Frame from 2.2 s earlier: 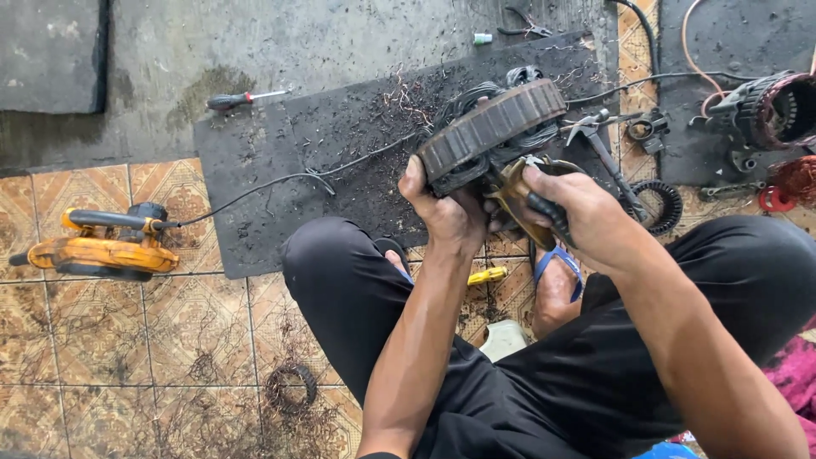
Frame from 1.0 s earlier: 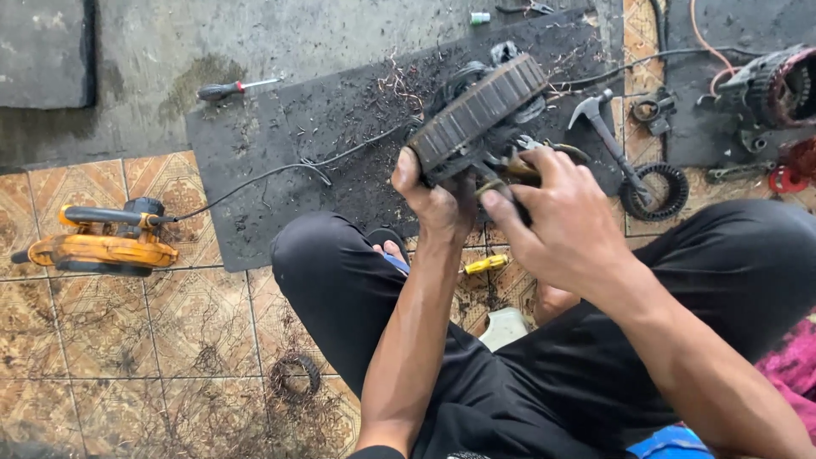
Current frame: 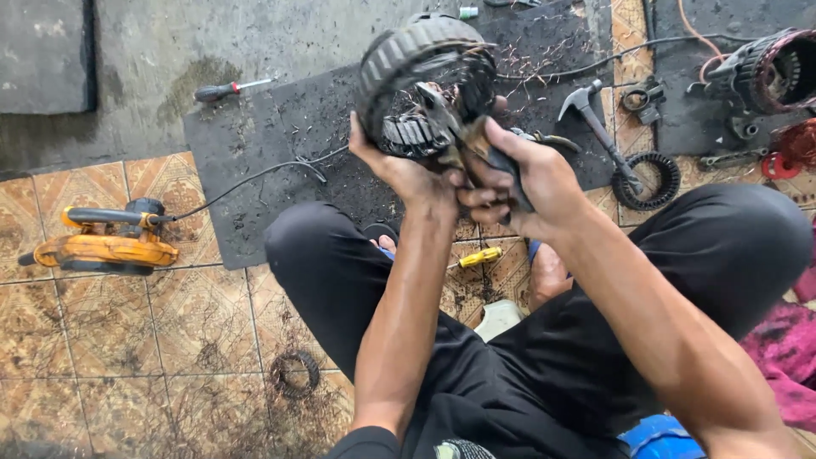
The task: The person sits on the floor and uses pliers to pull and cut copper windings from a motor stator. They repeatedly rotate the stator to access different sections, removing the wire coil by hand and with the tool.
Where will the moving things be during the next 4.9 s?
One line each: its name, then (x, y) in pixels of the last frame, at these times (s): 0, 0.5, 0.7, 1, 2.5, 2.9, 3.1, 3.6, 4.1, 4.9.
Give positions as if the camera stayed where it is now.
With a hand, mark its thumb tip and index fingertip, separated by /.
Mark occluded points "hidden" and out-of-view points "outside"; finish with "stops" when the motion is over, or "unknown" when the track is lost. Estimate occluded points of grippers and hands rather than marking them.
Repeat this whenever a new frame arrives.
ring-shaped motor stator with blackened windings: (425, 84) (432, 92) (420, 92) (455, 94) (413, 108) (454, 160) (503, 154) (510, 160) (425, 105) (432, 107)
combination pliers with black and yellow grips: (469, 143) (473, 158) (470, 163) (464, 168) (500, 193) (604, 118) (629, 97) (639, 107) (544, 164) (485, 183)
left hand: (364, 111)/(391, 87) (353, 124)/(394, 93) (341, 127)/(383, 90) (379, 126)/(424, 93) (392, 210)/(350, 55) (477, 244)/(388, 171) (507, 235)/(401, 163) (419, 139)/(505, 140) (361, 142)/(413, 96) (373, 136)/(407, 109)
right hand: (481, 120)/(502, 179) (487, 142)/(502, 196) (472, 169)/(491, 214) (449, 178)/(474, 206) (500, 183)/(482, 200) (564, 146)/(573, 148) (547, 158)/(599, 165) (549, 173)/(604, 192) (541, 192)/(549, 207) (467, 215)/(503, 199)

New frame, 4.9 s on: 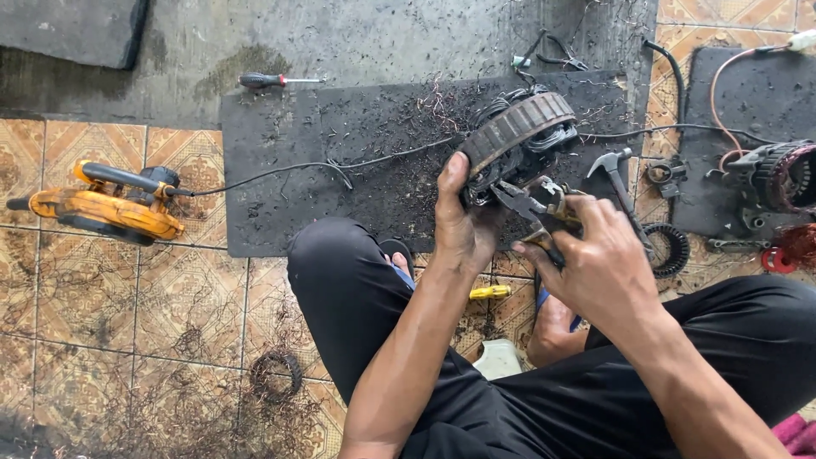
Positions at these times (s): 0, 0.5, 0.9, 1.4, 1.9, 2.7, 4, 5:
ring-shaped motor stator with blackened windings: (516, 143) (521, 159) (517, 150) (518, 137) (498, 134) (536, 152) (530, 163) (538, 149)
combination pliers with black and yellow grips: (542, 223) (544, 235) (543, 230) (536, 207) (551, 200) (535, 213) (538, 222) (543, 203)
left hand: (457, 159)/(486, 139) (455, 158)/(493, 151) (441, 146)/(484, 138) (455, 145)/(492, 136) (447, 120)/(479, 126) (504, 134)/(519, 130) (476, 149)/(499, 144) (490, 150)/(516, 146)
right hand: (519, 250)/(555, 241) (547, 225)/(565, 282) (555, 205)/(572, 261) (533, 208)/(548, 257) (546, 209)/(556, 234) (526, 213)/(532, 234) (538, 188)/(536, 238) (523, 196)/(532, 218)

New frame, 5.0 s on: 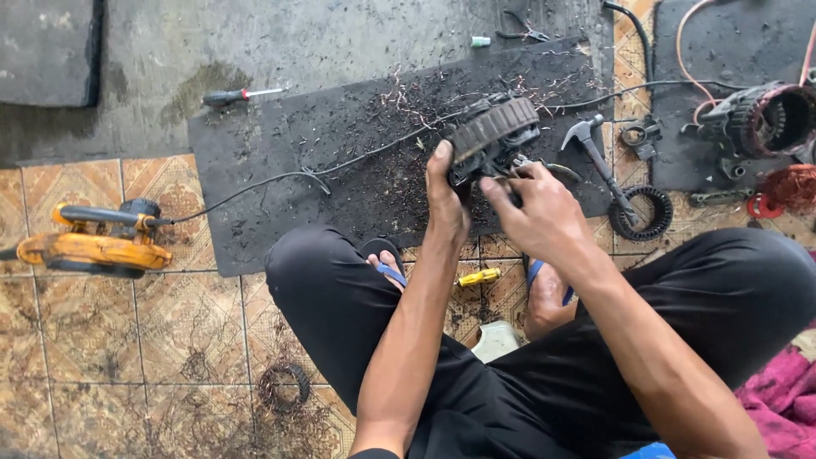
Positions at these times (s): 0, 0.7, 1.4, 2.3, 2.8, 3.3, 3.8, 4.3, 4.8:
ring-shaped motor stator with blackened windings: (492, 136) (459, 121) (458, 117) (565, 177) (526, 184) (460, 136) (472, 139) (478, 149) (462, 146)
combination pliers with black and yellow grips: (506, 189) (505, 178) (525, 193) (654, 142) (681, 144) (518, 223) (511, 228) (502, 220) (497, 210)
left hand: (445, 145)/(471, 136) (394, 134)/(429, 113) (453, 154)/(428, 112) (448, 144)/(518, 174) (477, 179)/(508, 161) (411, 158)/(441, 133) (421, 174)/(448, 144) (432, 178)/(458, 132) (406, 162)/(436, 144)
right hand: (484, 185)/(500, 205) (514, 154)/(511, 210) (525, 169)/(529, 222) (593, 203)/(617, 172) (636, 191)/(639, 156) (521, 208)/(516, 245) (531, 181)/(530, 228) (502, 207)/(508, 254) (494, 207)/(505, 249)

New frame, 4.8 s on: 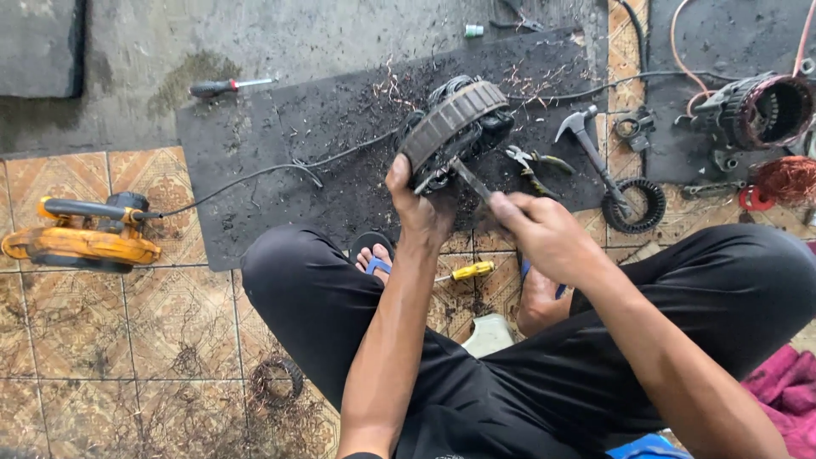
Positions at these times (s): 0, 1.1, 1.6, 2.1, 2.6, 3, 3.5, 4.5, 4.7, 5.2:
ring-shaped motor stator with blackened windings: (455, 131) (485, 138) (469, 130) (483, 133) (477, 115) (480, 114) (480, 126) (485, 132) (452, 112) (478, 119)
combination pliers with black and yellow grips: (491, 198) (497, 198) (500, 200) (515, 199) (507, 194) (524, 188) (509, 182) (501, 195) (495, 191) (500, 186)
left hand: (398, 148)/(429, 129) (447, 151)/(465, 114) (402, 137)/(436, 122) (417, 137)/(453, 120) (409, 122)/(444, 105) (404, 115)/(451, 103) (422, 125)/(448, 118) (423, 120)/(457, 115) (389, 105)/(443, 97) (427, 113)/(452, 106)
right hand: (488, 195)/(499, 238) (482, 203)/(500, 214) (498, 180)/(500, 221) (517, 160)/(519, 201) (513, 159)/(518, 214) (535, 151)/(549, 204) (486, 201)/(511, 214) (500, 168)/(508, 207) (496, 160)/(505, 200) (500, 158)/(503, 197)

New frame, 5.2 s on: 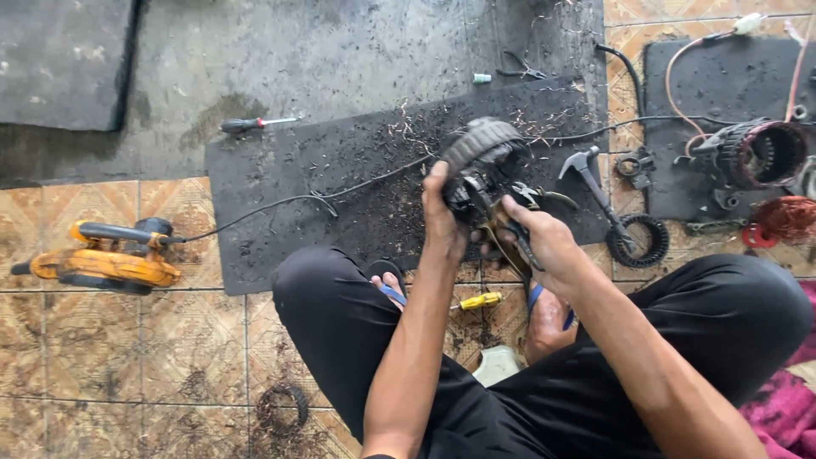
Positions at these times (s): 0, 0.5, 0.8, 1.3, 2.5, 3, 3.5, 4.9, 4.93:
ring-shaped motor stator with blackened windings: (483, 163) (464, 158) (476, 165) (447, 154) (462, 161) (469, 163) (485, 160) (557, 219) (555, 219)
combination pliers with black and yellow grips: (504, 223) (494, 219) (492, 224) (499, 232) (506, 226) (495, 233) (506, 213) (636, 177) (635, 176)
left hand: (437, 157)/(459, 151) (414, 164)/(439, 151) (425, 169)/(450, 159) (394, 159)/(427, 139) (407, 172)/(438, 157) (412, 173)/(427, 160) (415, 159)/(478, 157) (477, 207)/(528, 210) (476, 207)/(530, 210)
right hand: (503, 198)/(507, 233) (489, 235)/(500, 247) (480, 236)/(497, 250) (506, 207)/(517, 247) (510, 230)/(513, 260) (496, 220)/(502, 254) (514, 188)/(517, 222) (589, 231)/(603, 194) (590, 233)/(602, 192)

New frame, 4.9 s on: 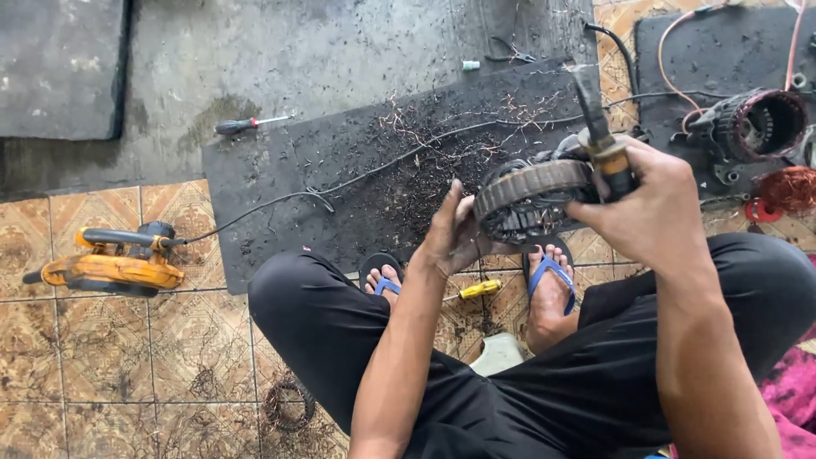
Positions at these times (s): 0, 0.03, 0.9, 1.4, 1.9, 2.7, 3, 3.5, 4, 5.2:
ring-shaped motor stator with blackened windings: (535, 199) (534, 198) (439, 145) (461, 155) (446, 157) (459, 152) (468, 156) (476, 163) (478, 158) (471, 155)
combination pliers with black and yellow grips: (607, 150) (606, 150) (503, 200) (496, 201) (481, 200) (488, 206) (481, 207) (491, 209) (499, 209) (481, 206)
left hand: (456, 192)/(510, 193) (455, 191)/(513, 194) (399, 151)/(420, 131) (431, 158)/(438, 144) (395, 154)/(443, 145) (416, 160)/(442, 140) (432, 170)/(442, 152) (438, 163)/(450, 157) (435, 158)/(448, 150) (433, 159)/(453, 155)
right hand: (565, 207)/(577, 170) (565, 210)/(576, 168) (495, 216)/(512, 229) (476, 214)/(504, 225) (486, 188)/(492, 229) (477, 218)/(494, 237) (468, 211)/(486, 233) (488, 192)/(496, 226) (497, 186)/(508, 220) (477, 221)/(495, 230)

